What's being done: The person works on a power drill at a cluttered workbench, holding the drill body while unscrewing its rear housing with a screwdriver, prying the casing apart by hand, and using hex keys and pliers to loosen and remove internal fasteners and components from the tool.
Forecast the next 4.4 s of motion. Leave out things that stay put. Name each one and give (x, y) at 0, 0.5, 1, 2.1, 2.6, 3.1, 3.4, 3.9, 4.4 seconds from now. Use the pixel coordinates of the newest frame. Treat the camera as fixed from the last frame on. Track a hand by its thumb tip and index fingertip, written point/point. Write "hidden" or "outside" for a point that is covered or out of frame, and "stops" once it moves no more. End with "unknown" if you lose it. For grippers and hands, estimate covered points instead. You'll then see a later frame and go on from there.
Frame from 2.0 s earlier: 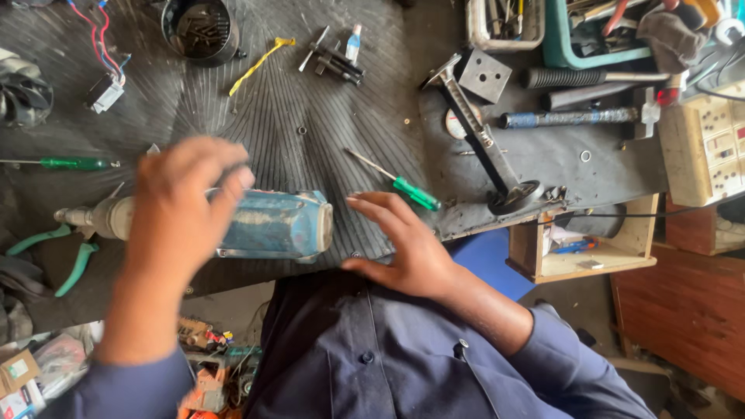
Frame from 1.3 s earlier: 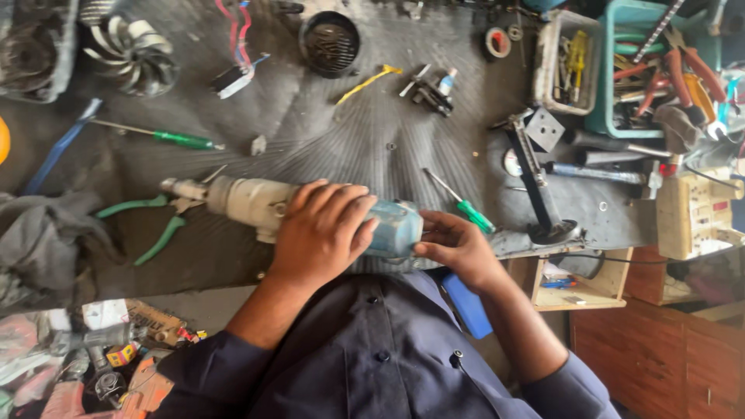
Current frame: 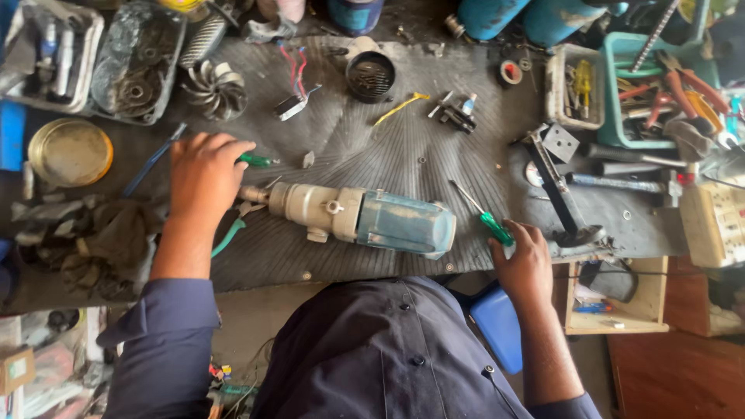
blue and grey power drill: (356, 216) (356, 216) (356, 216) (383, 208) (383, 210) (374, 212) stops
long green-handled screwdriver: (247, 158) (360, 189) (404, 211) (462, 250) (465, 238) (473, 234) (474, 228) (502, 228) (452, 215)
left hand: (243, 165)/(249, 144) (342, 194)/(335, 175) (401, 219)/(380, 206) (434, 218)/(417, 199) (435, 220)/(416, 199) (435, 262)/(427, 201) (443, 258)/(432, 199) stops
right hand: (493, 240)/(506, 219) (464, 250)/(480, 220) (456, 243)/(463, 226) (464, 259)/(463, 246) (469, 251)/(465, 232) (491, 249)/(477, 232) (491, 244)/(485, 233) (473, 251)/(490, 234) (443, 259)/(469, 226)

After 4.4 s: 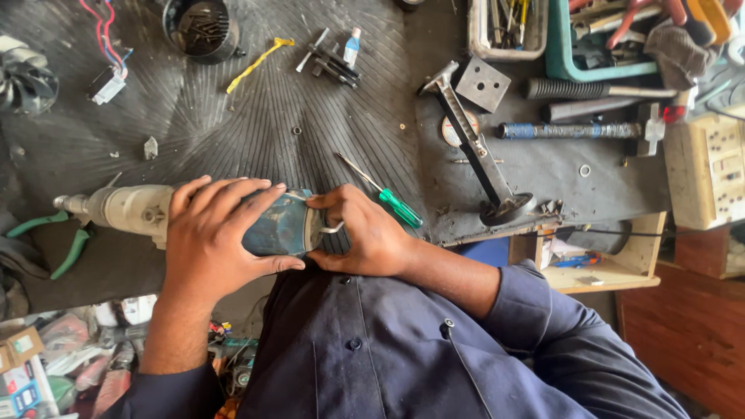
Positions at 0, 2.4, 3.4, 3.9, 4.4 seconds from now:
blue and grey power drill: (204, 218) hidden (175, 225) (152, 222) (161, 215)
long green-handled screwdriver: (320, 205) (339, 227) (350, 212) (356, 204) (376, 205)
right hand: (316, 258)/(334, 221) (368, 251)/(356, 237) (335, 216)/(347, 201) (372, 228)/(356, 206) (378, 216)/(373, 200)

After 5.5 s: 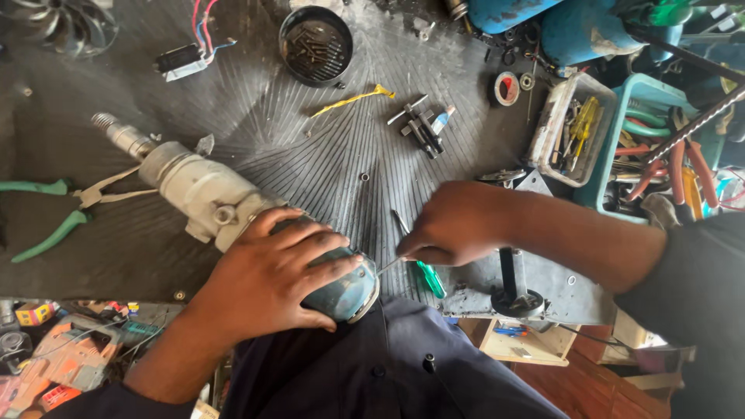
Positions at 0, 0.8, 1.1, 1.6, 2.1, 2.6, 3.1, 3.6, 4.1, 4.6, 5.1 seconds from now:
blue and grey power drill: (250, 223) (262, 231) (252, 228) (263, 235) (260, 228) (275, 229) (282, 228) (278, 227) (283, 231) (279, 226) (278, 223)
long green-handled screwdriver: (402, 257) (411, 244) (414, 239) (399, 257) (408, 241) (427, 277) (317, 312) (315, 344) (334, 342) (353, 340) (423, 392)
left hand: (328, 329)/(359, 259) (323, 335)/(354, 270) (332, 329)/(353, 262) (327, 338)/(354, 270) (344, 319)/(359, 252) (360, 302)/(365, 256) (324, 327)/(317, 296) (308, 364)/(305, 345) (368, 351)/(357, 345) (364, 375)/(370, 347) (427, 415)/(452, 407)
right hand: (418, 262)/(407, 260) (407, 282)/(411, 263) (416, 254)/(425, 236) (394, 244)/(415, 244) (401, 255)/(399, 244) (406, 294)/(420, 267) (364, 310)/(407, 267) (366, 286)/(394, 239) (365, 287)/(392, 239) (359, 290)/(387, 243) (351, 293)/(386, 238)

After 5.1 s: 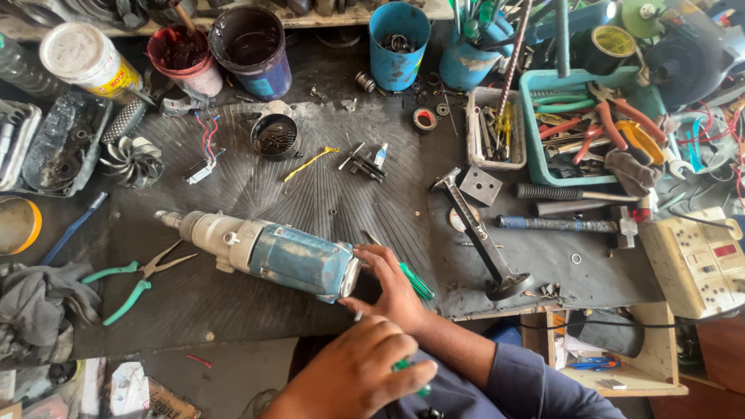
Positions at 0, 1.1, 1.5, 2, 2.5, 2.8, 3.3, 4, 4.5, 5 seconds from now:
long green-handled screwdriver: (396, 361) (396, 362) (385, 329) (375, 374) (380, 307) (389, 307) (382, 316) (371, 330) (313, 287) hidden
left hand: (407, 385)/(425, 369) (426, 378)/(401, 361) (436, 369)/(413, 354) (405, 399)/(377, 380) (433, 363)/(410, 342) (438, 350)/(419, 330) (324, 315)/(314, 317) (409, 383)/(388, 367) (329, 330)/(316, 329) (406, 335)/(394, 331)
right hand: (342, 306)/(355, 250) (330, 311)/(351, 239) (329, 313)/(350, 240) (330, 317)/(349, 243) (336, 314)/(355, 258) (333, 316)/(355, 260) (342, 307)/(356, 258) (340, 310)/(357, 262) (342, 313)/(356, 264) (347, 311)/(352, 262)

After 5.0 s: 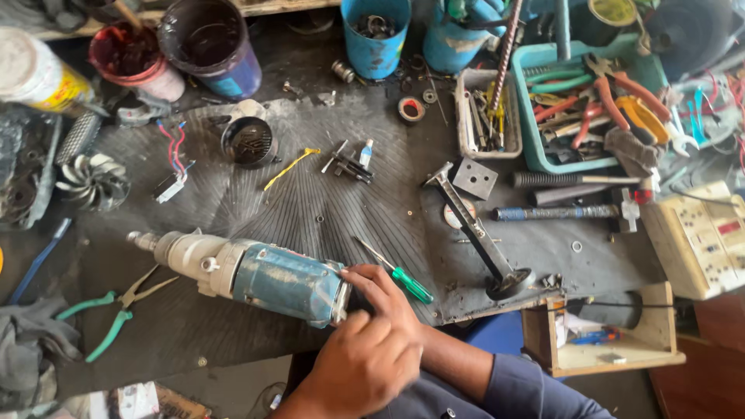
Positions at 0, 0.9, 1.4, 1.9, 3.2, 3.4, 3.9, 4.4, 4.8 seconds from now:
blue and grey power drill: (244, 272) (209, 281) (229, 272) (239, 273) stops
long green-handled screwdriver: hidden hidden (354, 275) (323, 223) (263, 216) stops
green-handled reversible screwdriver: (396, 271) (396, 271) (396, 271) (396, 265) (285, 391) (379, 339) (282, 359) (297, 349) (303, 355)
left hand: (406, 353)/(394, 350) (281, 255)/(275, 245) (326, 277)/(336, 292) (328, 240)/(327, 230) (232, 391)/(237, 380) (113, 330)/(123, 316) (221, 343)/(216, 333) (266, 353)/(278, 340) (265, 350)/(278, 346)
right hand: (343, 324)/(344, 273) (349, 317)/(357, 269) (324, 316)/(367, 258) (385, 302)/(397, 283) (315, 408)/(334, 387) (362, 370)/(368, 346) (305, 384)/(313, 361) (315, 367)/(311, 365) (325, 360)/(326, 353)

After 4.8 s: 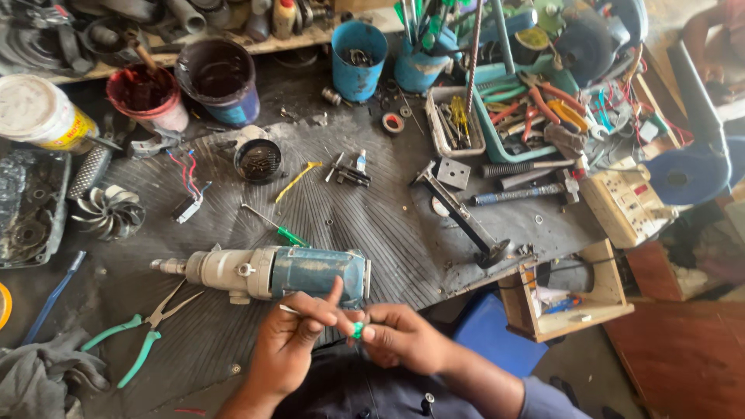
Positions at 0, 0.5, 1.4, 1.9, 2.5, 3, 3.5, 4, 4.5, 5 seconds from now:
green-handled reversible screwdriver: (347, 327) (395, 250) (364, 267) (375, 274) hidden hidden hidden hidden hidden hidden
left hand: (323, 319)/(331, 317) (361, 276)/(366, 248) (338, 310)/(339, 246) (337, 312)/(341, 250) (336, 304)/(336, 242) (337, 295)/(336, 231) (339, 297)/(331, 234) (336, 294)/(331, 232) (337, 289)/(322, 229) (331, 283)/(318, 230)
right hand: (365, 330)/(361, 328) (419, 240)/(410, 248) (369, 261)/(382, 282) (384, 263)/(396, 284) (360, 279)/(363, 283) (360, 289)/(362, 294) (352, 280)/(369, 287) (367, 249)/(391, 265) (345, 274)/(356, 281) (420, 267)/(423, 280)

